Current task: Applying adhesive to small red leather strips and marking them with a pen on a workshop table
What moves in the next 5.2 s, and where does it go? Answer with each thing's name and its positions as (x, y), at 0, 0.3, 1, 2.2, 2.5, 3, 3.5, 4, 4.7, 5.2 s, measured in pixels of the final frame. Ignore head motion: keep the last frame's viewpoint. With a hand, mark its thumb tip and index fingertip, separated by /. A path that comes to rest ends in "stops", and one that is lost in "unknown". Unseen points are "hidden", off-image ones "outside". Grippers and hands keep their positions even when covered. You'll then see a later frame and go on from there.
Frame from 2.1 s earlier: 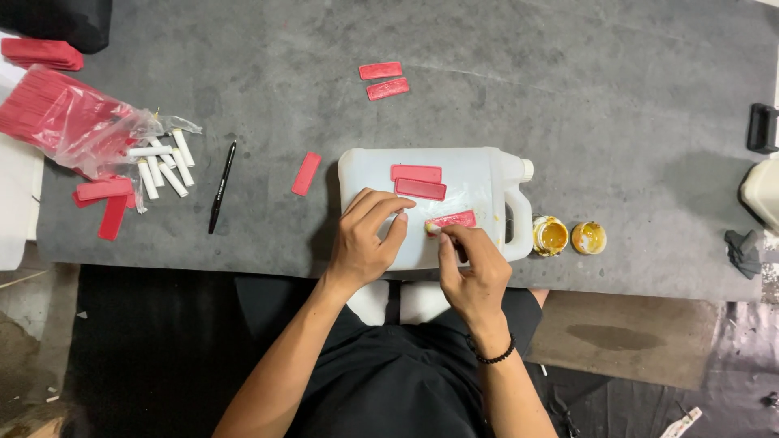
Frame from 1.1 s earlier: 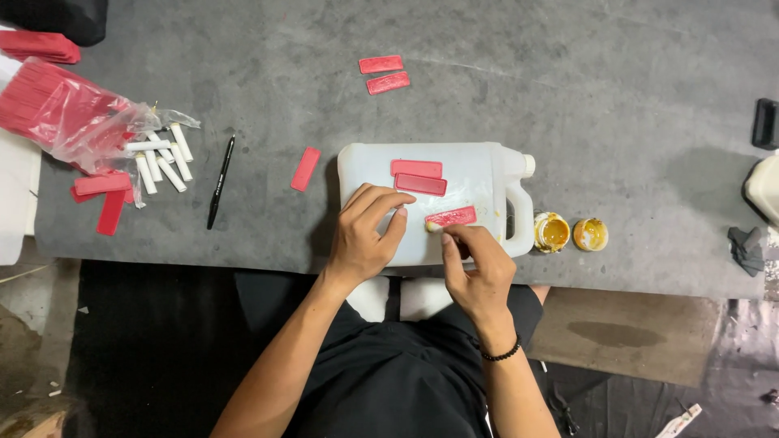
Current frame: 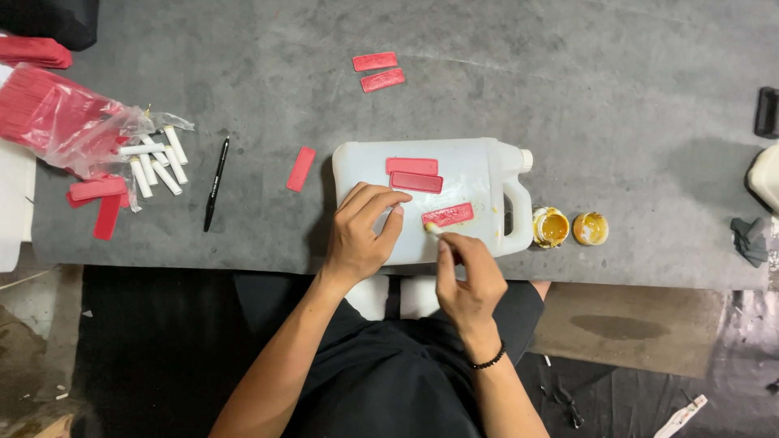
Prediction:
white glue applicator stick: (438, 232) (443, 232) (439, 233) (481, 208) (478, 209) (486, 215) (480, 214) (478, 226) (475, 218) (472, 221)
right hand: (445, 235)/(440, 233) (450, 237)/(445, 237) (444, 237)/(439, 236) (491, 209)/(488, 206) (490, 212)/(486, 210) (495, 215)/(491, 214) (488, 216)/(484, 215) (486, 230)/(481, 229) (484, 220)/(479, 219) (480, 225)/(476, 224)

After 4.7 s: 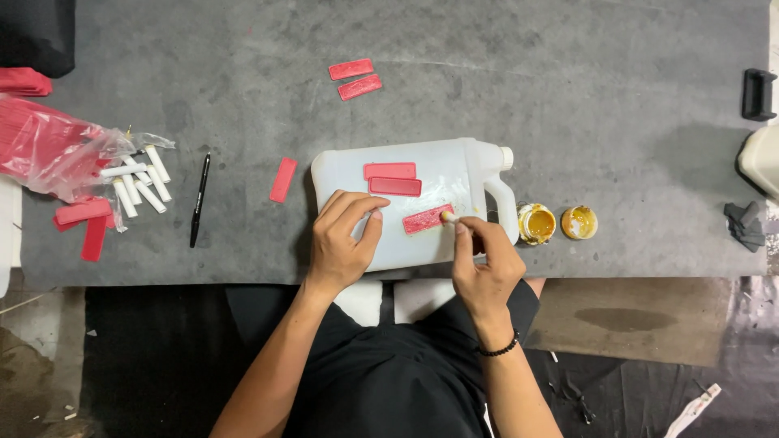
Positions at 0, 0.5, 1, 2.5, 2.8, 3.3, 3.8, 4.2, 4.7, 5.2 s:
white glue applicator stick: (454, 219) (452, 223) (455, 225) (440, 220) (435, 222) (424, 236) (490, 213) (498, 209) stops
red leather strip: (428, 219) (428, 219) (428, 219) (428, 219) (428, 219) (428, 219) (428, 219) (431, 222) (436, 221) (447, 229)
left hand: (376, 209)/(388, 203) (376, 209)/(389, 203) (375, 209)/(388, 203) (375, 209)/(387, 205) (375, 210)/(387, 204) (381, 214)/(392, 210) (384, 230)/(401, 224) (403, 227)/(406, 229) (416, 237)/(418, 231) (423, 230)/(424, 221)
right hand: (463, 221)/(458, 220) (460, 226)/(455, 226) (462, 229)/(458, 228) (449, 225)/(445, 222) (442, 222)/(437, 220) (426, 241)/(421, 239) (507, 221)/(504, 216) (513, 218)/(512, 212) stops

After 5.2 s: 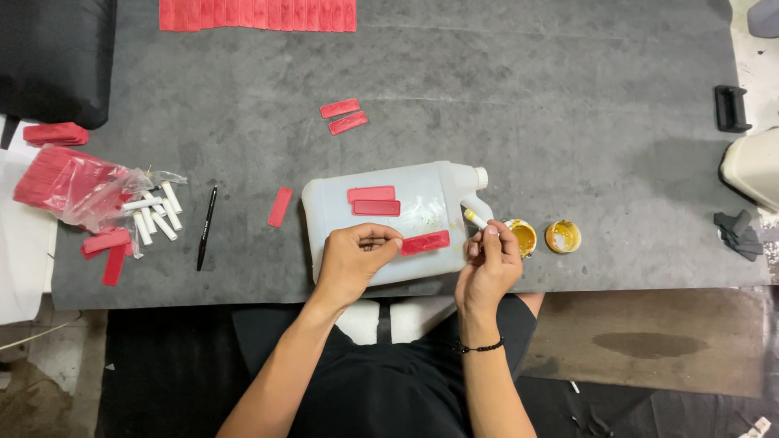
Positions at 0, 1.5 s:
red leather strip: (425, 242) (348, 135)
left hand: (400, 243)/(402, 235) (331, 146)/(336, 143)

